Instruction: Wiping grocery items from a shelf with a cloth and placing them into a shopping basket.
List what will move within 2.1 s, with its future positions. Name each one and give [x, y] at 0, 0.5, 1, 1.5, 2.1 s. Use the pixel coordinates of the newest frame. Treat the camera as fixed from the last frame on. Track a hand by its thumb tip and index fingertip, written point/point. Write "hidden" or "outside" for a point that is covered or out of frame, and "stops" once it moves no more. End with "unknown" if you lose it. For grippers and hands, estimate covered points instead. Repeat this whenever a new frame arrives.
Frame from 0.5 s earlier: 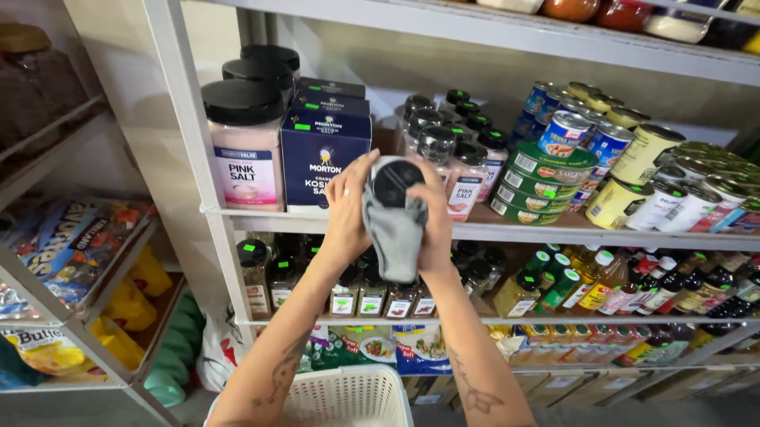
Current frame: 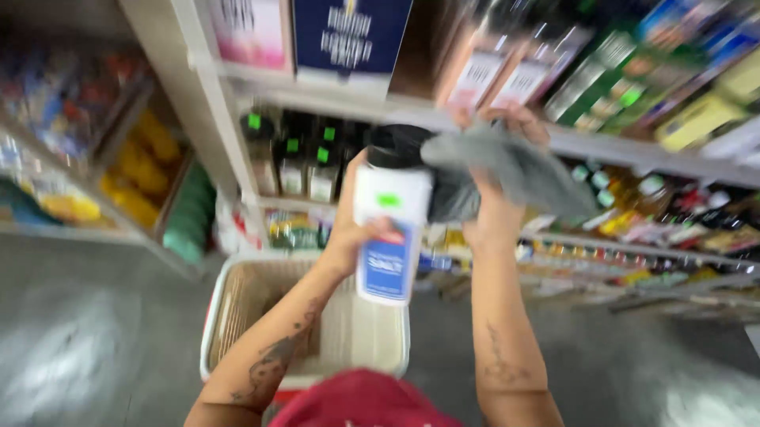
white salt bottle with black lid: [392, 219] [347, 307] [327, 274] [325, 278] [322, 280]
gray cloth: [499, 170] [347, 236] [355, 266] [363, 273] [380, 251]
left hand: [392, 235]/[368, 162] [316, 263]/[349, 273] [297, 239]/[328, 251] [338, 260]/[313, 231] [344, 272]/[330, 223]
right hand: [462, 155]/[494, 137] [363, 251]/[361, 228] [359, 262]/[352, 260] [335, 294]/[354, 272] [353, 268]/[365, 257]

